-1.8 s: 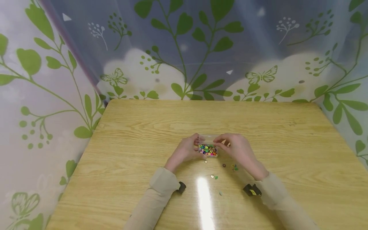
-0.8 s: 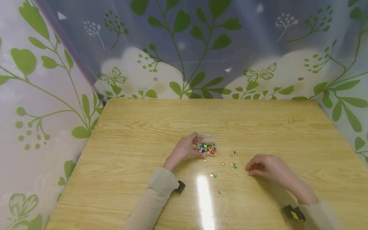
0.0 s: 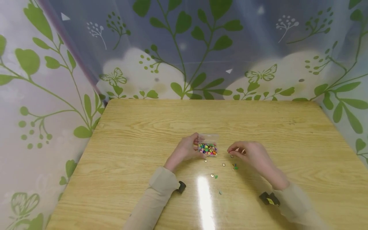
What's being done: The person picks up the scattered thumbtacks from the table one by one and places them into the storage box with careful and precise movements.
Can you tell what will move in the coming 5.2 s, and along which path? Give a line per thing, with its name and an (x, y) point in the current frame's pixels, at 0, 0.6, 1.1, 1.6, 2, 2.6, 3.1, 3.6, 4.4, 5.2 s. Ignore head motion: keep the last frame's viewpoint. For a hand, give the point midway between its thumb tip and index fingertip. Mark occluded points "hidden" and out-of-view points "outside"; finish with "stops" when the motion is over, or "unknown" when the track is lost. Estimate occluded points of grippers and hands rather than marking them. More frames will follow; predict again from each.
red thumbtack: (229, 152) (215, 146) hidden hidden hidden hidden hidden hidden hidden hidden
dark metallic thumbtack: (235, 153) (235, 153) (235, 153) (234, 152) (225, 151) (211, 145) hidden hidden hidden hidden
gold thumbtack: (237, 155) (237, 155) (237, 155) (237, 155) (237, 155) (237, 155) (237, 155) (235, 155) (223, 150) hidden
right hand: (228, 151) (215, 145) (230, 143) (231, 150) (224, 148) (211, 144) (226, 144) (233, 154) (222, 148) (221, 143)

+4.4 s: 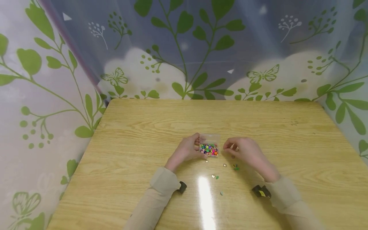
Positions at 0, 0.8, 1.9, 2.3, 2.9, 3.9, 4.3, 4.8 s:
purple-rimmed thumbtack: (233, 157) (233, 157) (224, 148) (214, 147) hidden hidden hidden hidden
green thumbtack: (237, 165) (237, 165) (237, 165) (237, 165) (237, 165) (233, 160) (220, 147) hidden
right hand: (223, 148) (222, 143) (223, 147) (213, 145) (226, 148) (231, 157) (219, 146) (215, 143)

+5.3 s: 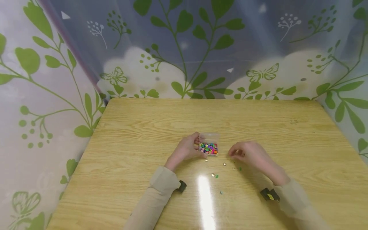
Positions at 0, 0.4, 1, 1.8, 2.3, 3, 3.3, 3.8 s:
gold thumbtack: (233, 162) (232, 161) (219, 149) hidden hidden hidden hidden hidden
green thumbtack: (240, 168) (240, 168) (240, 168) (240, 168) (238, 167) (236, 166) (225, 151) (212, 147)
right hand: (229, 154) (230, 158) (218, 149) (218, 147) (233, 166) (233, 162) (223, 150) (212, 147)

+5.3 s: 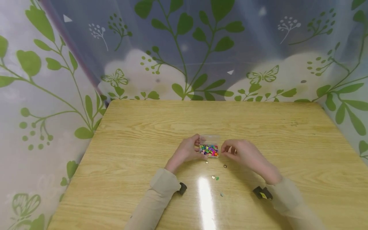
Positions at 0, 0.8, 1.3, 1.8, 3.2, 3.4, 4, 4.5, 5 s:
dark-rimmed thumbtack: (225, 166) (225, 166) (224, 166) (222, 156) hidden hidden hidden hidden hidden
gold thumbtack: (206, 162) (206, 162) (206, 162) (206, 162) (207, 161) (206, 162) (207, 162) (211, 156) (210, 145)
right hand: (220, 151) (221, 153) (222, 163) (222, 156) (207, 159) (206, 160) (207, 161) (211, 155) (210, 145)

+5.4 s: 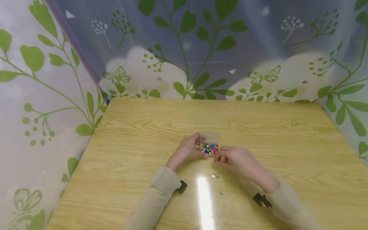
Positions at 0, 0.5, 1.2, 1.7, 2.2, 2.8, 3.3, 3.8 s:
gold thumbtack: (213, 175) (213, 175) (213, 149) (212, 146) hidden hidden hidden hidden
green thumbtack: (217, 177) (217, 177) (217, 177) (217, 177) (217, 177) (216, 176) (216, 146) hidden
right hand: (214, 159) (211, 173) (212, 148) (212, 146) (215, 172) (214, 172) (215, 146) (215, 159)

